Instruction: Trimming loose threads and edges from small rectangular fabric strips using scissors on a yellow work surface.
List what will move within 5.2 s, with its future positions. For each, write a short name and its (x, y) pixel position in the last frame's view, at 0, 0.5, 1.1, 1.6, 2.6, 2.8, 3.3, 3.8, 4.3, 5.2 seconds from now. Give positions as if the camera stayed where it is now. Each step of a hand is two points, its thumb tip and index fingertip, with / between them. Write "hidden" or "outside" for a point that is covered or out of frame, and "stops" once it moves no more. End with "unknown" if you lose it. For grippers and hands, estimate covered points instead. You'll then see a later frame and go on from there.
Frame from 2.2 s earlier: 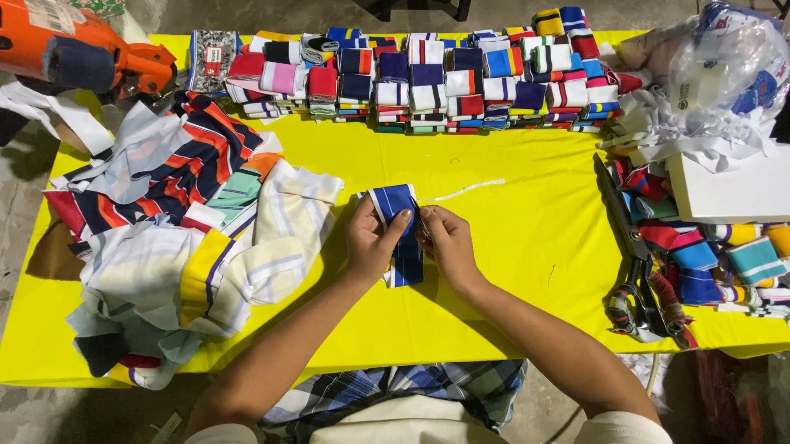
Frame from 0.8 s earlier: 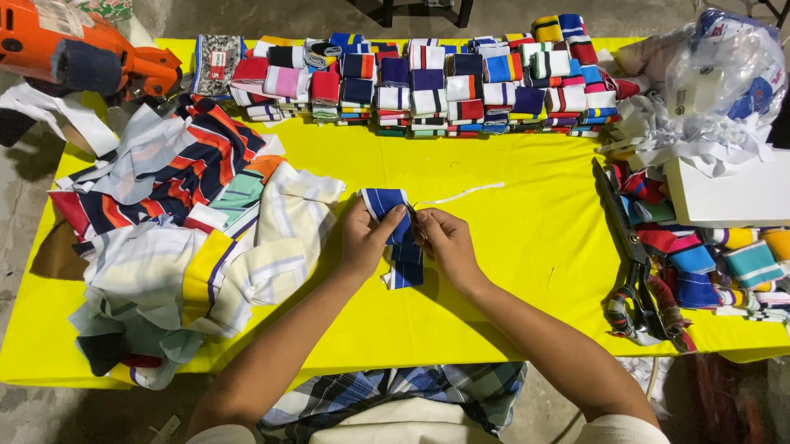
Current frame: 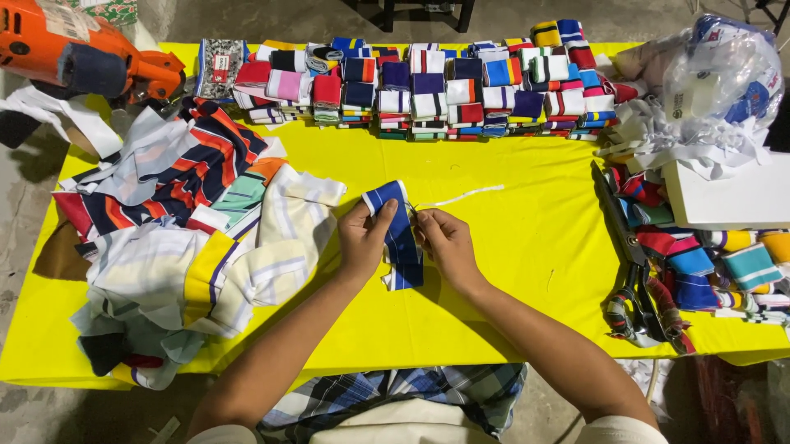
small black thread snips: (415, 220) (412, 221) (412, 222) (411, 222) (414, 222) (414, 222) (416, 223) (418, 223) (498, 199) (451, 200)
left hand: (392, 206)/(392, 197) (386, 203)/(384, 196) (388, 206)/(378, 197) (388, 208)/(375, 198) (399, 213)/(387, 204) (398, 214)/(387, 205) (400, 214)/(389, 203) (397, 213)/(386, 204) (389, 210)/(372, 187) (418, 225)/(412, 199)
right hand: (422, 214)/(406, 225) (417, 216)/(403, 229) (416, 219)/(400, 231) (417, 219)/(402, 230) (418, 217)/(407, 233) (418, 217)/(407, 234) (418, 217)/(410, 235) (422, 218)/(412, 236) (479, 190)/(481, 206) (424, 210)/(424, 199)

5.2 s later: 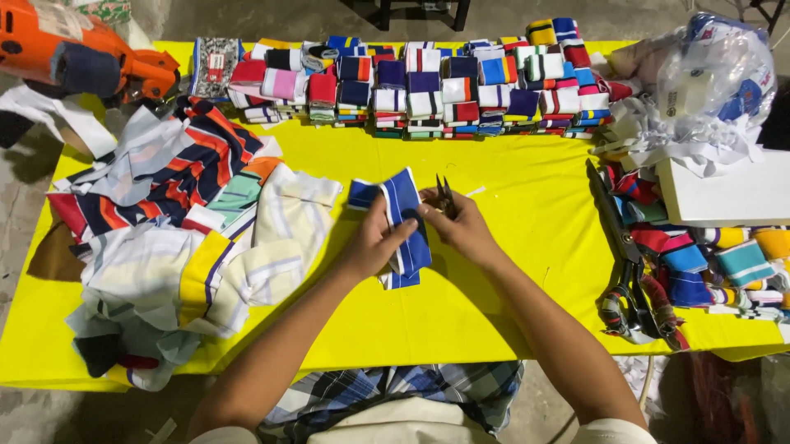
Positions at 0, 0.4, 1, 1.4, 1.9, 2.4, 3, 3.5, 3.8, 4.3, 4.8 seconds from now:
blue fabric strip with white stripes: (402, 215) (401, 219) (417, 214) (405, 210) (407, 211) (402, 213) (401, 218) (380, 212) (378, 211) (381, 209) (384, 208)
small black thread snips: (447, 200) (435, 210) (462, 192) (433, 213) (446, 203) (443, 204) (434, 216) (448, 201) (432, 209) (405, 221) (406, 220)
left hand: (413, 225)/(407, 199) (403, 209)/(411, 208) (397, 194)/(433, 206) (399, 203)/(411, 190) (411, 214)/(395, 246) (398, 203)/(402, 217) (404, 202)/(401, 227) (370, 194)/(377, 191) (370, 197)/(372, 188) (387, 201)/(380, 186) (393, 217)/(380, 193)
right hand: (420, 210)/(419, 199) (412, 227)/(414, 222) (434, 204)/(432, 193) (409, 226)/(422, 234) (420, 210)/(423, 206) (415, 210)/(415, 210) (408, 231)/(413, 238) (421, 211)/(424, 214) (437, 191)/(431, 189) (411, 218)/(399, 226) (411, 215)/(396, 226)

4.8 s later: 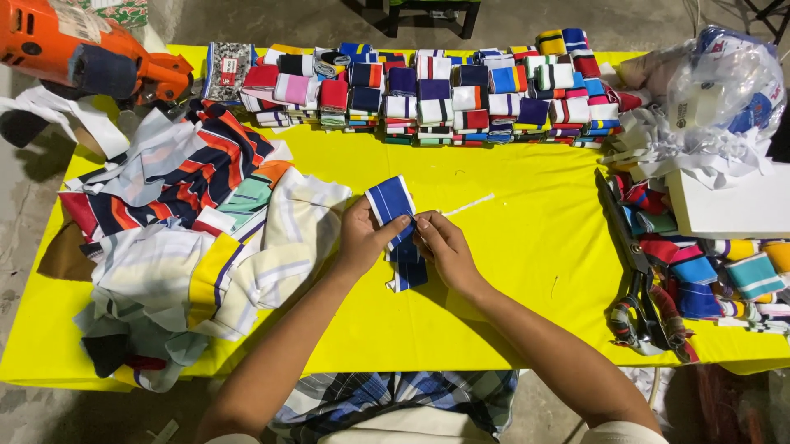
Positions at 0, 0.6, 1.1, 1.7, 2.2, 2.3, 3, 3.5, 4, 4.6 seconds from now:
left hand: (404, 222)/(391, 197) (413, 224)/(402, 198) (408, 215)/(406, 197) (407, 217)/(403, 197) (410, 216)/(404, 196) (410, 215)/(405, 197) stops

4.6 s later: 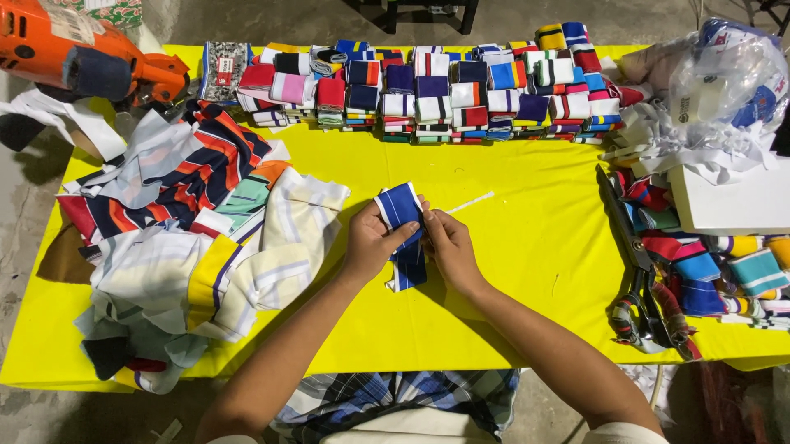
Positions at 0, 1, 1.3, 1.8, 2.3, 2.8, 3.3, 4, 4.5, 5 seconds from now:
blue fabric strip with white stripes: (402, 215) (405, 217) (406, 217) (389, 208) (410, 219) (410, 230) (395, 212) (380, 204) (390, 206) (393, 210)
small black thread snips: (426, 222) (427, 223) (428, 224) (449, 221) (454, 211) (447, 212) (450, 204) (439, 225) (418, 225) (422, 227)
left hand: (412, 227)/(404, 202) (416, 230)/(407, 203) (419, 232)/(410, 204) (406, 222)/(397, 189) (423, 249)/(420, 207) (393, 202)/(434, 221) (361, 199)/(373, 196) (395, 209)/(371, 177) (402, 224)/(382, 188) (406, 227)/(387, 193)
right hand: (427, 209)/(417, 234) (423, 201)/(411, 229) (423, 198)/(414, 228) (456, 199)/(435, 215) (426, 217)/(426, 223) (425, 227)/(422, 222) (431, 212)/(427, 210) (441, 207)/(424, 217) (422, 220)/(411, 231) (423, 214)/(412, 229)

